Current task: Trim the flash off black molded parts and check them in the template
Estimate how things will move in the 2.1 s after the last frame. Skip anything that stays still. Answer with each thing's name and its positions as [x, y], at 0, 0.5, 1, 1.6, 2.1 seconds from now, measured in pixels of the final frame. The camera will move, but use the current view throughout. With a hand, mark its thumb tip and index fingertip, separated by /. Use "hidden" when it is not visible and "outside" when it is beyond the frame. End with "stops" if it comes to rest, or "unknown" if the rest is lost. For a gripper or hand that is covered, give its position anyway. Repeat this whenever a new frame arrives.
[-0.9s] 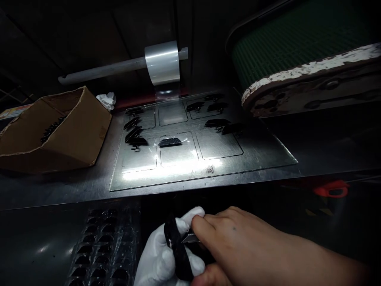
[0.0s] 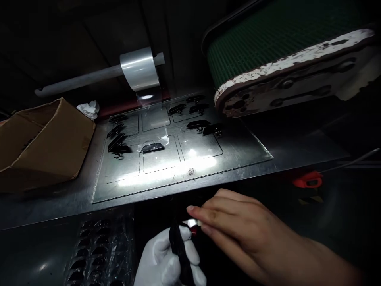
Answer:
craft knife with cream handle: [193, 223] [178, 223] [205, 204] [172, 235] [174, 237]
black molded plastic part: [166, 253] [172, 251] [170, 260] [144, 238] [147, 238]
right hand: [209, 228]/[188, 213] [189, 228]/[174, 212] [189, 228]/[179, 223] [182, 236]/[182, 242] [194, 242]/[185, 245]

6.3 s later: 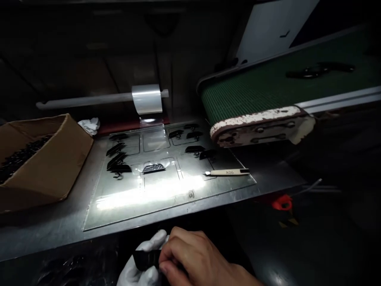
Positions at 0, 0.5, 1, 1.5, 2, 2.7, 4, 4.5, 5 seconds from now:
craft knife with cream handle: [227, 172] [227, 172] [227, 172] [221, 172] [207, 178] [153, 188] [192, 177] [200, 177] [200, 177]
black molded plastic part: [149, 259] [147, 159] [147, 156] [156, 165] [152, 187] [146, 187] stops
black molded plastic part: [154, 168] [154, 168] [154, 168] [157, 175] [159, 202] [153, 198] [145, 223] [142, 213] [116, 263]
strip of clear protective film: [154, 143] [154, 143] [154, 143] [150, 146] [154, 157] [155, 153] [152, 153] stops
right hand: [163, 270]/[162, 268] [156, 157]/[158, 159] [164, 155]/[166, 158] [234, 178]/[226, 173] [216, 181]/[209, 178] [163, 186]/[160, 187] [192, 187]/[180, 179] [143, 201]/[131, 199] [99, 272]/[117, 276]

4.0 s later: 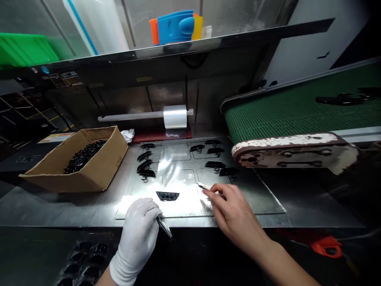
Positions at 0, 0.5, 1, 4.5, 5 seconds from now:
craft knife with cream handle: [212, 192] [223, 194] stops
black molded plastic part: [164, 227] [163, 217] [138, 256] hidden hidden
black molded plastic part: [338, 99] [338, 99] hidden [334, 101] [301, 99]
left hand: [152, 217]/[163, 216] [146, 218]/[159, 215] [129, 258]/[127, 246] unknown
right hand: [211, 202]/[200, 192] [165, 206]/[155, 202] [131, 253]/[141, 265] [357, 77]/[361, 73] [322, 87]/[327, 89]

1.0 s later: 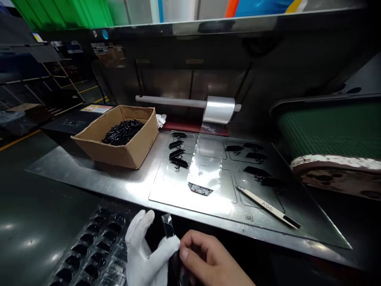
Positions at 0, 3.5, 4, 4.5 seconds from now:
black molded plastic part: hidden outside outside [211, 265]
right hand: [178, 242]/[182, 255] outside outside [237, 254]/[238, 259]

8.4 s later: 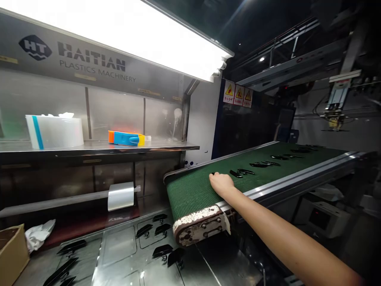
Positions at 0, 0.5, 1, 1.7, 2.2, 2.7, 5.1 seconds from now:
black molded plastic part: [214, 174] outside outside outside outside outside outside
right hand: [207, 185]/[210, 179] outside outside outside outside outside outside

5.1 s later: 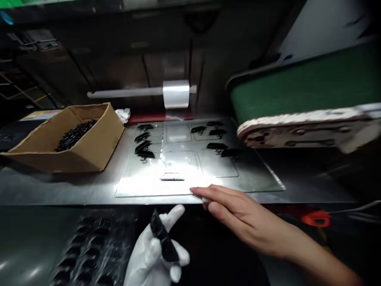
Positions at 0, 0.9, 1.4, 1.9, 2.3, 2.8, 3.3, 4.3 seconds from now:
craft knife with cream handle: [205, 202] [195, 253] [198, 256] [208, 259] [245, 228] [214, 232] [197, 233] [196, 248]
black molded plastic part: [164, 236] [182, 269] [186, 264] [199, 250] [212, 240] [209, 257] [190, 261] [180, 246]
left hand: [157, 240]/[170, 220] [169, 263]/[184, 235] [178, 261]/[187, 238] [197, 244]/[203, 230] [209, 236]/[214, 225] [214, 252]/[216, 246] [193, 249]/[202, 256] [182, 239]/[181, 228]
right hand: [209, 205]/[196, 197] outside/[201, 267] outside/[216, 271] outside/[217, 268] [248, 233]/[229, 229] [226, 237]/[212, 230] [210, 238]/[197, 225] [213, 253]/[212, 262]

